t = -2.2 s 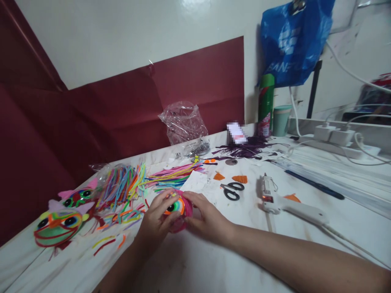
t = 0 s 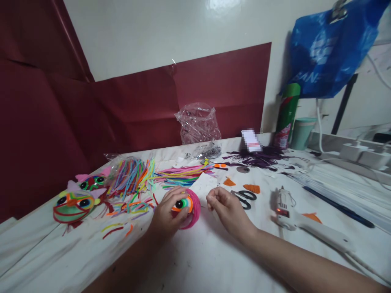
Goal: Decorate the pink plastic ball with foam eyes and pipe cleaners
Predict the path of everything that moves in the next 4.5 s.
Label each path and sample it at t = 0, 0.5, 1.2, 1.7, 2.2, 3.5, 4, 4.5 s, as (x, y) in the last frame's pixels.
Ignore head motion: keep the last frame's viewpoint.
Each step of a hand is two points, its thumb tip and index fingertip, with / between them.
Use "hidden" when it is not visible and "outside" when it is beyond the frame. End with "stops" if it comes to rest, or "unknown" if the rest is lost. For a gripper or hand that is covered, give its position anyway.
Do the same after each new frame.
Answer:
left hand: (186, 206)/(188, 197) (186, 207)/(189, 198) (187, 207)/(190, 198) (189, 212)/(186, 190) (178, 207)/(182, 193) (177, 201)/(178, 191) (188, 212)/(188, 195) (189, 209)/(191, 197)
right hand: (207, 195)/(210, 204) (203, 210)/(189, 204) (204, 201)/(203, 202) (196, 214)/(183, 206) (198, 214)/(184, 206) (200, 209)/(188, 202) (199, 210)/(186, 202) (201, 210)/(189, 196)

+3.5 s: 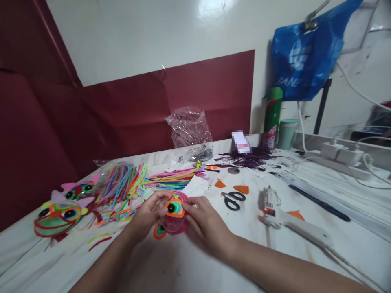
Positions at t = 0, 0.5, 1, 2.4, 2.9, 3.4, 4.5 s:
left hand: (167, 207)/(169, 197) (176, 218)/(178, 200) (178, 214)/(180, 202) (176, 216)/(179, 204) (176, 217)/(180, 204) (176, 218)/(180, 205) (175, 214)/(178, 203)
right hand: (188, 215)/(177, 207) (188, 216)/(175, 208) (191, 215)/(179, 201) (203, 188)/(209, 202) (196, 199)/(202, 207) (195, 203)/(202, 213) (197, 200)/(200, 206)

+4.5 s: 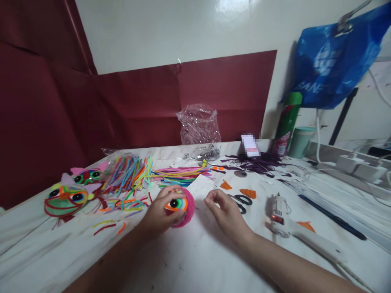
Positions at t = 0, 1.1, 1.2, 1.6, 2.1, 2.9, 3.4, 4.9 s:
left hand: (181, 209)/(184, 199) (182, 206)/(184, 198) (181, 206)/(184, 198) (181, 206)/(183, 197) (182, 210)/(185, 198) (181, 211)/(187, 199) (180, 209)/(184, 196) (182, 214)/(175, 187)
right hand: (205, 198)/(207, 204) (200, 223)/(188, 224) (200, 221)/(187, 221) (250, 164)/(249, 168) (251, 188)/(251, 193) (206, 222)/(195, 218) (189, 201)/(187, 198) (182, 216)/(188, 191)

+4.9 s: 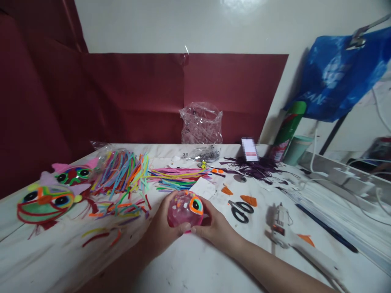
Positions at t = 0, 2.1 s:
left hand: (187, 224)/(178, 193) (181, 213)/(177, 193)
right hand: (190, 229)/(193, 197) (191, 231)/(201, 227)

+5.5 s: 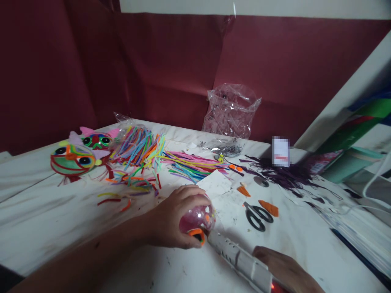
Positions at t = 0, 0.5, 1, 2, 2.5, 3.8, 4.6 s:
pink plastic ball with foam eye: (197, 218) (197, 218) (196, 215) (195, 215) (195, 215) (193, 208) (191, 204)
left hand: (197, 246)/(212, 206) (197, 243)/(212, 206) (192, 235)/(210, 201) (199, 243)/(209, 201) (199, 238)/(209, 200) (196, 204)/(197, 186) (192, 195)/(191, 181)

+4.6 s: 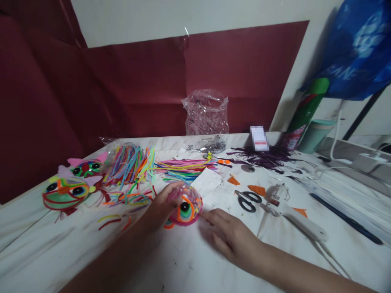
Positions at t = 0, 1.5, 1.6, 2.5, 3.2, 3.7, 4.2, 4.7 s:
pink plastic ball with foam eye: (186, 205) (186, 206) (186, 206) (186, 206) (192, 212) (192, 212) (185, 207) (190, 201)
right hand: (213, 232)/(197, 217) (210, 235)/(195, 221) (209, 235)/(196, 221) (209, 236)/(195, 221) (210, 234)/(192, 215) (210, 236)/(192, 218) (211, 225)/(202, 201) (215, 218)/(205, 193)

